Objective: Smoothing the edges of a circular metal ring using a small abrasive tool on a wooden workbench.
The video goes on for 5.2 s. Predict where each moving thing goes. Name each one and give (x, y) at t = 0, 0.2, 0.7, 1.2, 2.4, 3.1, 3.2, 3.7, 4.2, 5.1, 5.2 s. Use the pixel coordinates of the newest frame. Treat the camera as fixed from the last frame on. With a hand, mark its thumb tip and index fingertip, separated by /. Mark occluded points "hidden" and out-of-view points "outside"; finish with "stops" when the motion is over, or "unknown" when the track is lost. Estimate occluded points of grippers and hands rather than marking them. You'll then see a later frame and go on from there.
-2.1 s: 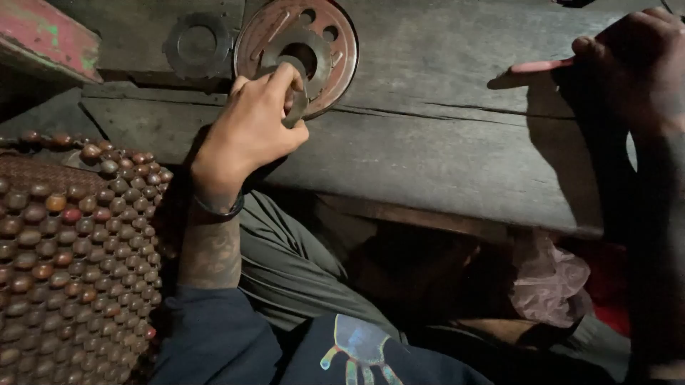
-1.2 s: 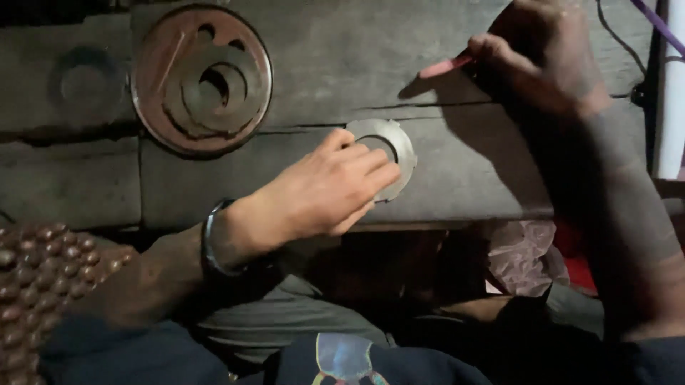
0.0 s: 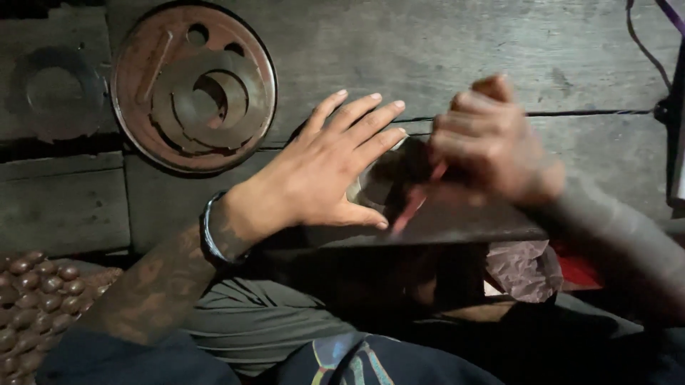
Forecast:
pink stick-shaped abrasive tool: (426, 187) (451, 157) (433, 193) (466, 147) (438, 194) (441, 171) (465, 145) (427, 202) (463, 150) (428, 204) (442, 162)
right hand: (413, 181)/(447, 164) (438, 154)/(481, 128) (411, 199)/(443, 170) (451, 145)/(488, 117) (420, 194)/(452, 169) (420, 185)/(462, 149) (446, 142)/(489, 113) (402, 208)/(441, 178) (448, 154)/(482, 123) (403, 206)/(440, 179) (430, 160)/(457, 137)

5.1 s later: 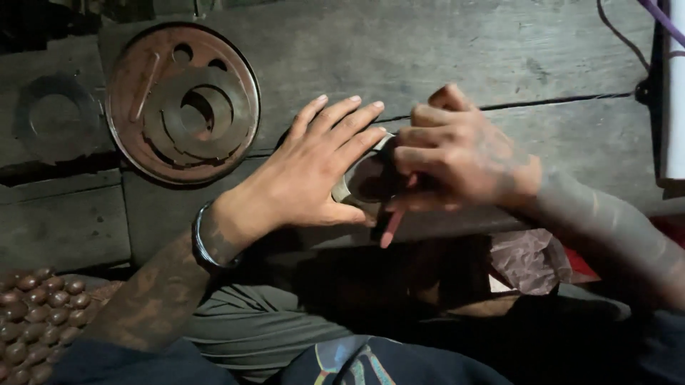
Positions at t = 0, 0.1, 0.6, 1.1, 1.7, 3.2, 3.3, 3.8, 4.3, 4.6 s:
flat metal ring with tabs: (372, 176) (373, 176) (372, 176) (374, 176) (465, 168) (372, 185) (372, 189) (368, 188) (359, 175) (349, 165)
pink stick-shaped abrasive tool: (408, 199) (419, 158) (435, 139) (410, 170) (560, 136) (434, 134) (444, 130) (414, 180) (445, 130) (439, 122)
left hand: (369, 222)/(383, 131) (374, 228)/(384, 132) (373, 227)/(385, 132) (372, 227)/(382, 119) (507, 357)/(473, 369) (396, 235)/(370, 139) (396, 233)/(373, 142) (374, 235)/(386, 159) (341, 220)/(375, 137) (323, 203)/(358, 128)
right hand: (383, 203)/(418, 174) (408, 156)/(433, 133) (422, 136)/(453, 109) (390, 173)/(426, 144) (183, 209)/(197, 189) (423, 140)/(454, 105) (433, 140)/(471, 97) (400, 201)/(422, 154) (434, 138)/(475, 99) (424, 140)/(462, 103)

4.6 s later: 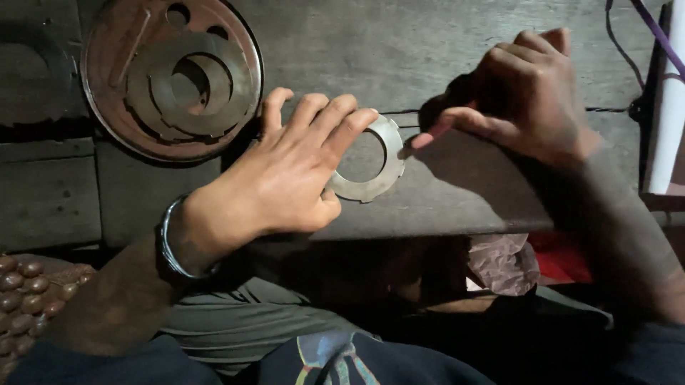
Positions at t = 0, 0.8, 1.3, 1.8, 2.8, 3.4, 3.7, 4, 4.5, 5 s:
flat metal ring with tabs: (359, 156) (360, 155) (361, 165) (354, 165) (351, 168) (356, 167) (360, 164) (358, 160) stops
pink stick-shaped abrasive tool: (451, 121) (445, 125) (410, 182) (444, 120) (437, 129) (409, 185) (410, 180) (428, 161) (412, 182) (449, 122)
left hand: (324, 194)/(370, 118) (329, 197)/(380, 128) (372, 212)/(392, 130) (372, 205)/(401, 129) (343, 213)/(339, 135) (323, 193)/(363, 132) (316, 187)/(366, 131) (315, 178)/(371, 127) (353, 204)/(378, 118) (362, 207)/(380, 107)
right hand: (434, 137)/(474, 103) (432, 129)/(463, 98) (396, 186)/(424, 150) (429, 120)/(477, 97) (428, 130)/(462, 101) (399, 175)/(429, 153) (400, 182)/(428, 136) (412, 172)/(439, 125) (401, 189)/(427, 146) (442, 124)/(482, 91)

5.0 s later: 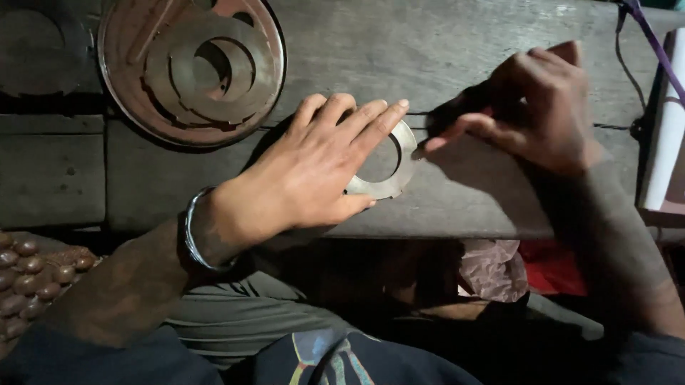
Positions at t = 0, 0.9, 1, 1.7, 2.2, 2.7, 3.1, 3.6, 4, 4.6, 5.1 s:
pink stick-shaped abrasive tool: (464, 125) (419, 180) (431, 157) (425, 173) (467, 126) (423, 181) (418, 180) (461, 121) (453, 134) (442, 139) (446, 140)
left hand: (373, 204)/(402, 104) (370, 201)/(405, 119) (370, 202)/(405, 122) (332, 188)/(406, 138) (326, 182)/(401, 123) (378, 219)/(414, 127) (370, 203)/(420, 132) (373, 204)/(407, 99) (381, 199)/(422, 124) (383, 223)/(414, 121) (361, 203)/(420, 123)
right hand: (458, 127)/(499, 97) (406, 187)/(435, 153) (419, 153)/(445, 134) (410, 177)/(443, 154) (454, 121)/(500, 108) (412, 184)/(444, 158) (406, 181)/(431, 148) (452, 113)/(494, 108) (438, 131)/(478, 113) (440, 135)/(474, 122) (439, 132)/(460, 113)

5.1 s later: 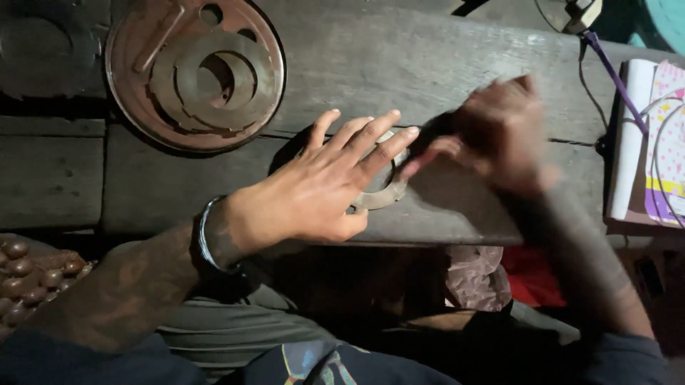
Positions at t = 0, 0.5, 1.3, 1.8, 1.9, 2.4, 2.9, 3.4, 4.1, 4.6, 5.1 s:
flat metal ring with tabs: (369, 169) (372, 167) (371, 165) (368, 165) (373, 167) (371, 164) (377, 159) (384, 163) (374, 160) (367, 164) (363, 165)
pink stick-shaped abrasive tool: (436, 152) (411, 186) (420, 172) (447, 135) (414, 178) (424, 168) (447, 142) (417, 178) (422, 176) (442, 139) (437, 149)
left hand: (356, 210)/(412, 135) (339, 206)/(410, 133) (370, 203)/(403, 124) (341, 198)/(411, 133) (350, 200)/(414, 137) (338, 197)/(402, 119) (355, 212)/(405, 123) (385, 214)/(409, 130) (399, 202)/(417, 131) (356, 211)/(391, 121) (353, 199)/(374, 144)
right hand: (429, 144)/(448, 127) (401, 184)/(429, 165) (410, 167)/(442, 153) (439, 132)/(474, 118) (409, 172)/(430, 151) (420, 170)/(436, 139) (438, 143)/(474, 123) (410, 176)/(435, 154) (413, 175)/(436, 157) (433, 133)/(464, 121) (437, 136)/(442, 126)

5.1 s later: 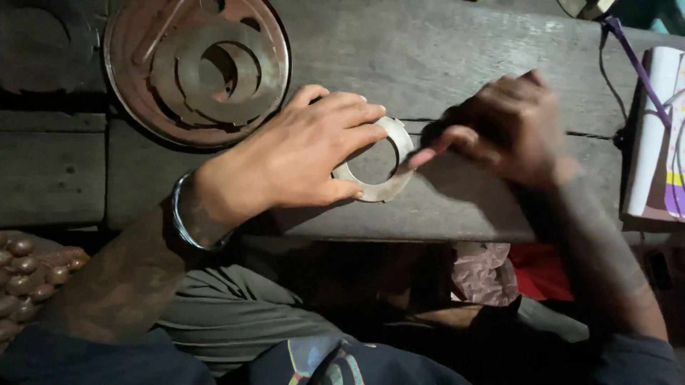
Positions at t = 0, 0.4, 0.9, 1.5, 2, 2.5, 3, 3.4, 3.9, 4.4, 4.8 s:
pink stick-shaped abrasive tool: (447, 142) (427, 163) (439, 150) (434, 153) (446, 144) (424, 175) (439, 153) (438, 151) (424, 177) (451, 143) (447, 145)
left hand: (360, 193)/(383, 137) (365, 195)/(378, 143) (364, 196)/(378, 144) (348, 191)/(381, 142) (352, 197)/(384, 138) (356, 196)/(384, 137) (355, 198)/(383, 138) (355, 200)/(384, 137) (359, 199)/(385, 137) (360, 200)/(387, 135) (346, 189)/(383, 138)
right hand: (448, 128)/(453, 118) (418, 159)/(451, 142) (427, 142)/(466, 129) (428, 147)/(456, 127) (440, 131)/(466, 122) (409, 171)/(449, 154) (433, 149)/(468, 138) (432, 148)/(466, 135) (414, 172)/(445, 154) (444, 136)/(481, 124) (442, 138)/(478, 120)

